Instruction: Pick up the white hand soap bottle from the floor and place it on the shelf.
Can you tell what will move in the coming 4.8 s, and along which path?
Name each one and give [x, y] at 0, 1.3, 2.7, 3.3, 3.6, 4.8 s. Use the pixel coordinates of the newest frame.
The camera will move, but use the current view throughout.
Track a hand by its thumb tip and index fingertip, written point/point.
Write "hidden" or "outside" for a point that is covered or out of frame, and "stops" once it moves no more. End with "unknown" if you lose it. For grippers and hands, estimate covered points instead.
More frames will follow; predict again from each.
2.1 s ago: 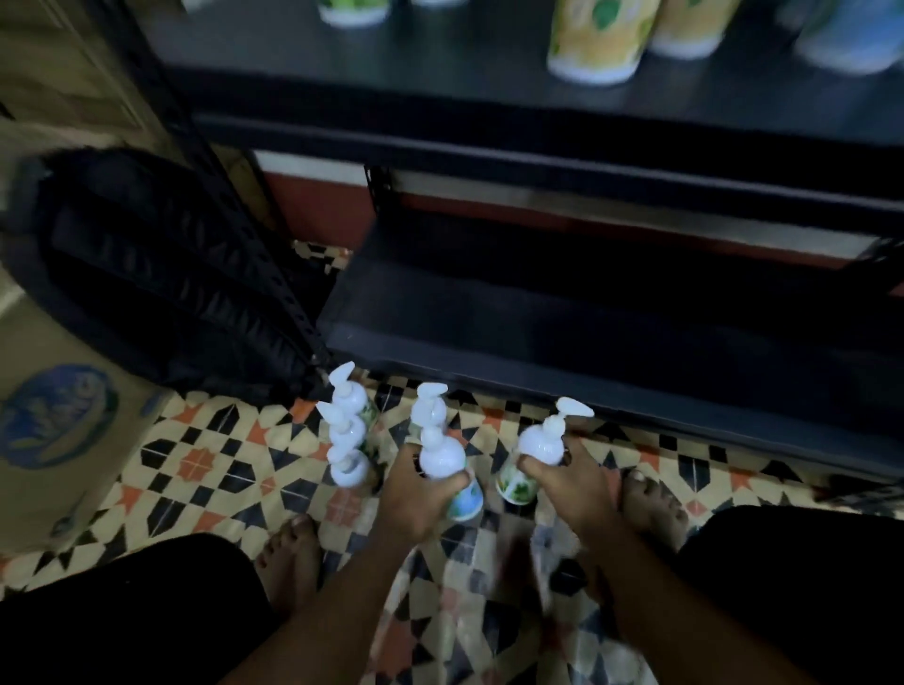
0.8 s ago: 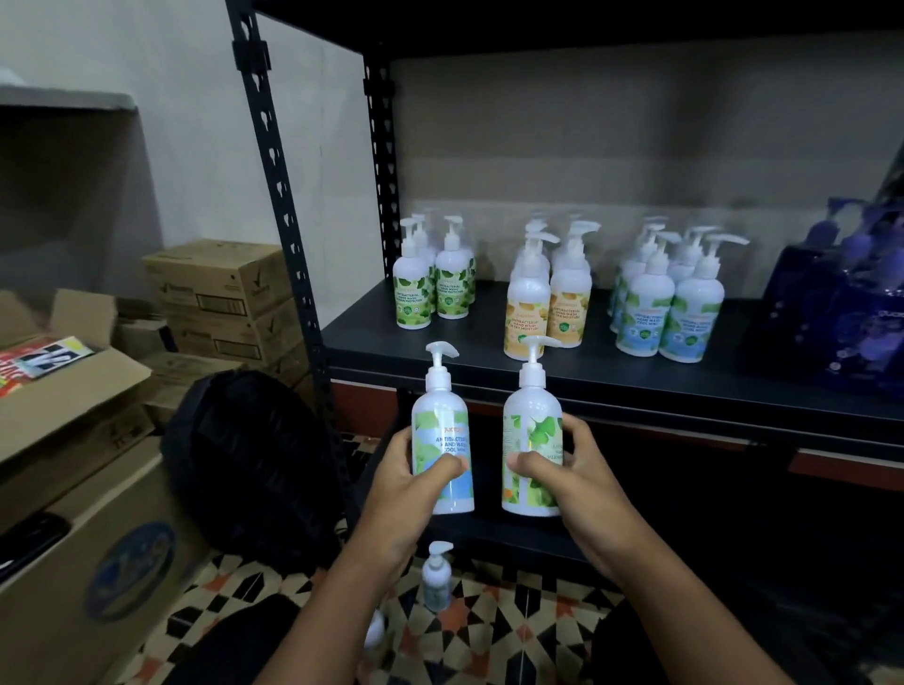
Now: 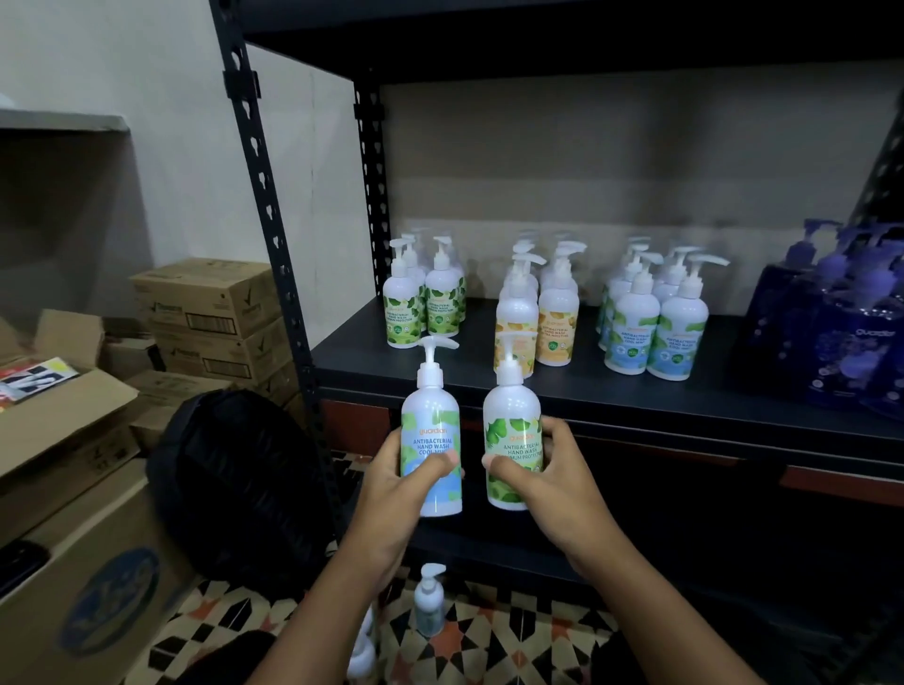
white soap bottle with blue label: [431, 443] [355, 349] [398, 376] [625, 346] [647, 348] [650, 340]
white soap bottle with green label: [513, 438] [437, 314] stops
left hand: [458, 456]/[446, 439] [386, 359]/[366, 353] [423, 389]/[401, 379] [642, 373]/[618, 340] [669, 371]/[625, 344] [667, 372]/[618, 353]
right hand: [487, 458]/[515, 422] [419, 348]/[452, 329] [437, 375]/[451, 352] [694, 374]/[721, 360] [685, 392]/[714, 381] [687, 392]/[714, 381]

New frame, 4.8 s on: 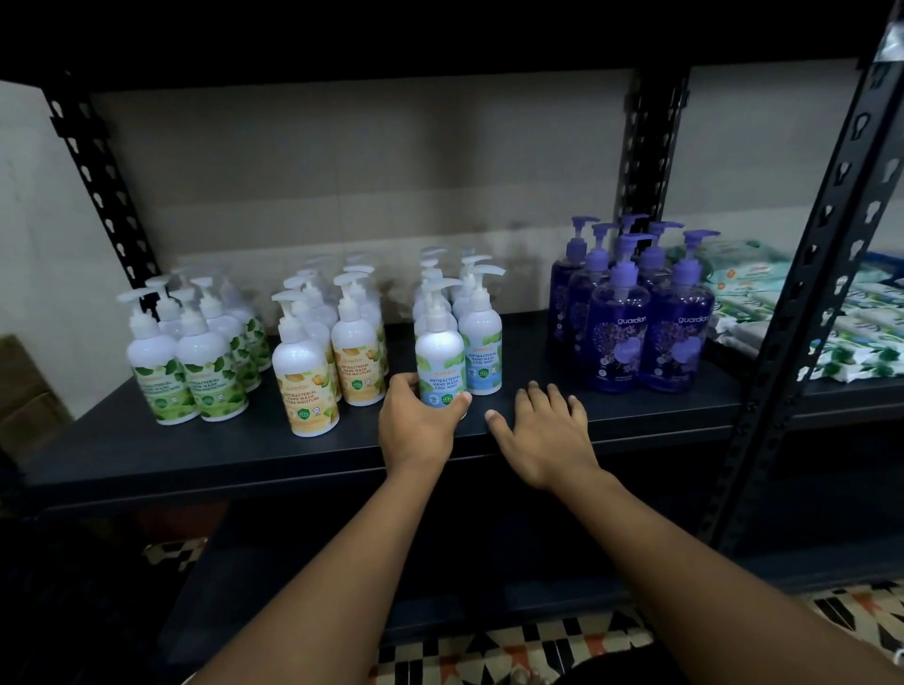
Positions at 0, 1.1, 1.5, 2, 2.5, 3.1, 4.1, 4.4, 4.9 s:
white soap bottle with yellow label: outside outside outside outside outside [92, 640] [235, 622] [275, 619] [366, 476]
white soap bottle with blue label: outside outside outside outside outside [246, 582] [380, 538] [409, 533] [489, 422]
left hand: [468, 392]/[422, 380] outside outside outside outside [155, 587]/[129, 579] [293, 597]/[280, 562] [325, 598]/[312, 561] [400, 477]/[380, 449]
right hand: [492, 408]/[521, 386] outside outside outside/[304, 684] outside [211, 584]/[233, 542] [345, 580]/[377, 530] [373, 565]/[398, 515] [460, 450]/[486, 412]

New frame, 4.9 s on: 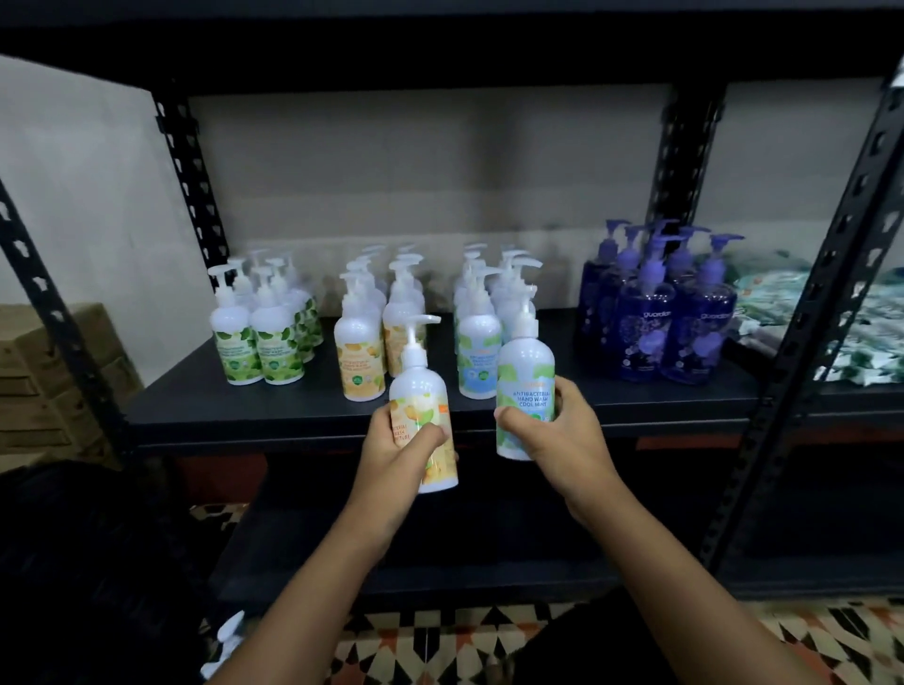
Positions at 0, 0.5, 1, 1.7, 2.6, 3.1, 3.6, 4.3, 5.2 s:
white soap bottle with yellow label: [422, 421] [439, 390] [433, 399] [426, 389] [412, 354] [410, 349] [404, 349] stops
white soap bottle with blue label: [524, 391] [532, 351] [525, 352] stops
left hand: [447, 430]/[428, 408] [466, 395]/[446, 376] [460, 408]/[440, 386] [457, 404]/[414, 375] [446, 378]/[400, 359] [436, 375]/[393, 374] [428, 374]/[390, 373] [420, 381]/[380, 381] [158, 661]/[136, 678]
right hand: [499, 412]/[522, 383] [505, 370]/[531, 343] [511, 391]/[536, 361] [503, 387]/[531, 355] [524, 396]/[556, 374] [525, 396]/[556, 374] [525, 397]/[556, 374] [516, 409]/[538, 395] [226, 614]/[244, 618]

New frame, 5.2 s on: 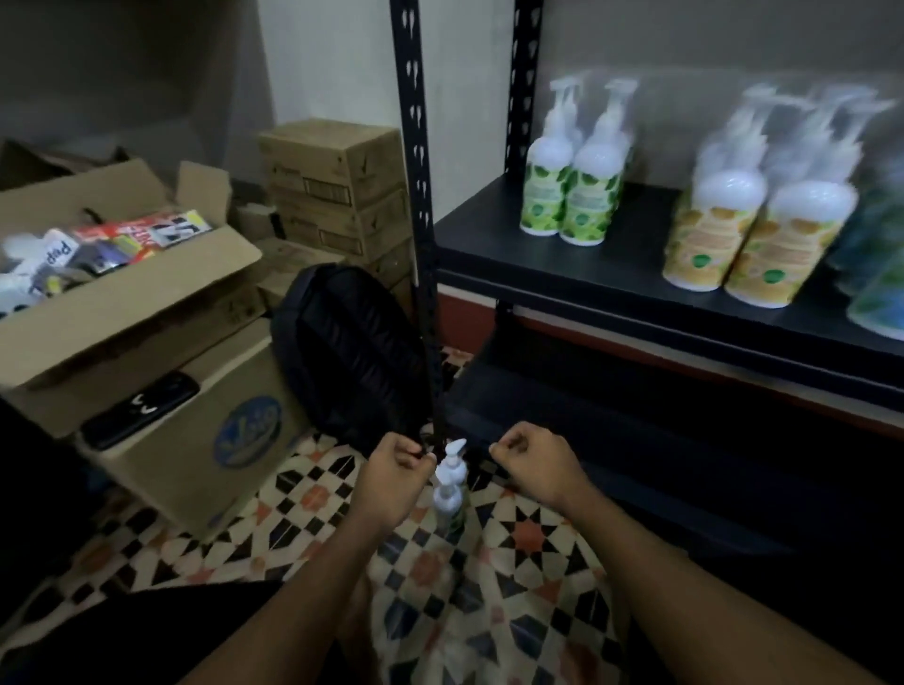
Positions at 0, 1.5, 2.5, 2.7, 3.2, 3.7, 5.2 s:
white soap bottle with green label: [448, 506] [422, 493] [488, 349] [494, 344] [497, 338] [504, 329] [537, 191]
white soap bottle with green label: [453, 470] [469, 480] [563, 356] [577, 344] [592, 344] [607, 329] [612, 231]
left hand: [434, 455]/[418, 459] [435, 493]/[412, 479] [497, 310]/[506, 330] [488, 299]/[516, 317] [538, 350]/[512, 329] [550, 342]/[512, 320] [552, 233]/[518, 203]
right hand: [490, 445]/[502, 456] [459, 491]/[471, 468] [552, 326]/[544, 336] [579, 302]/[559, 315] [553, 367]/[573, 337] [559, 354]/[591, 319] [571, 257]/[604, 216]

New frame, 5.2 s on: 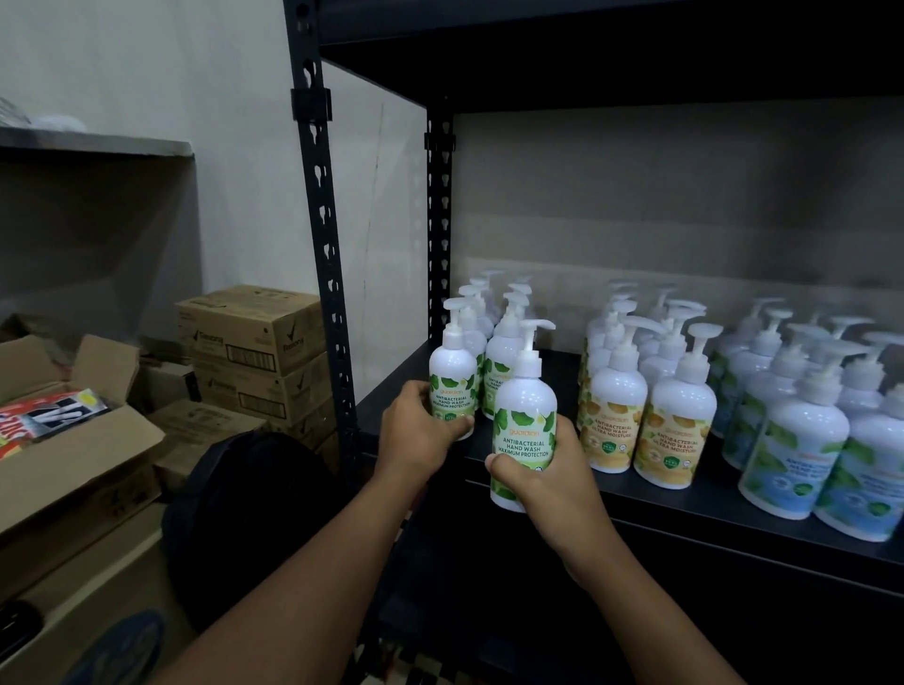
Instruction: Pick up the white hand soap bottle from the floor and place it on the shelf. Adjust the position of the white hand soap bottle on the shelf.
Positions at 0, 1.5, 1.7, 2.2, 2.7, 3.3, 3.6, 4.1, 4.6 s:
white soap bottle with green label: [523, 434] [503, 397] stops
left hand: [471, 422]/[437, 391] [432, 437]/[416, 415] [432, 439]/[414, 416] [432, 438]/[415, 418] [436, 451]/[413, 428] [516, 305]/[508, 316] [504, 248]/[497, 258] [484, 249]/[477, 249] [492, 264]/[491, 267]
right hand: [489, 460]/[514, 418] [467, 429]/[509, 385] [478, 439]/[521, 397] [480, 431]/[510, 399] [467, 437]/[510, 406] [626, 365]/[619, 356] [623, 254]/[618, 255] [533, 258]/[554, 270] [513, 278]/[530, 288]

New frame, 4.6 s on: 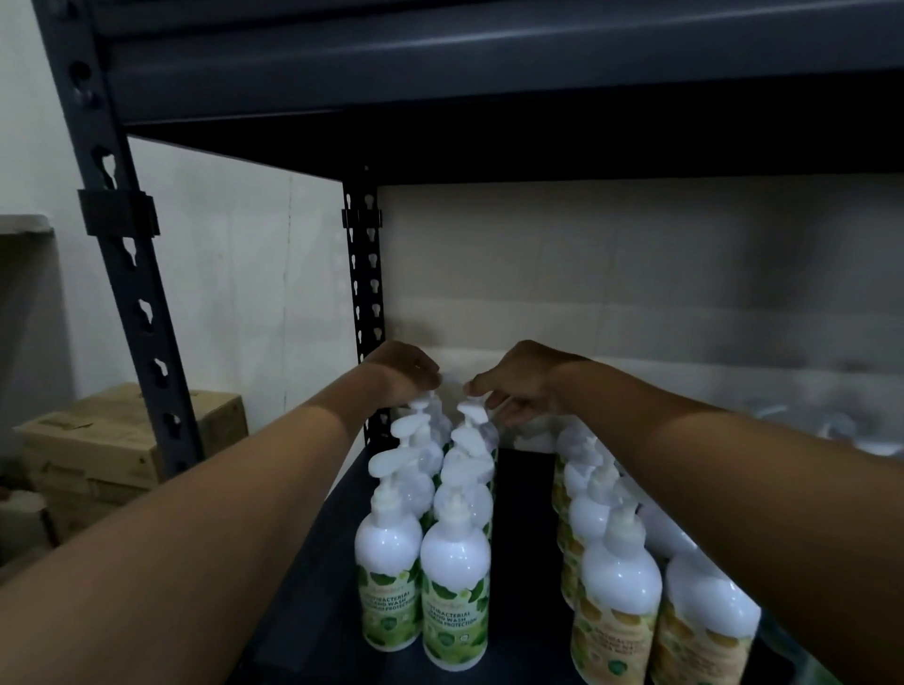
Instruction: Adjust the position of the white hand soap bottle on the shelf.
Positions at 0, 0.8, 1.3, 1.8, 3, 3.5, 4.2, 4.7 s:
left hand: [436, 372]/[435, 370] [426, 388]/[443, 380] [409, 367]/[412, 374] [423, 406]/[410, 410] [415, 417]/[417, 422] [416, 415]/[402, 417] [403, 433]/[416, 424] [400, 433]/[417, 421]
right hand: [463, 391]/[486, 397] [493, 381]/[484, 385] [482, 380]/[498, 392] [470, 420]/[474, 425] [490, 412]/[481, 418] [457, 431]/[470, 434] [492, 440]/[473, 437] [496, 440]/[469, 433]

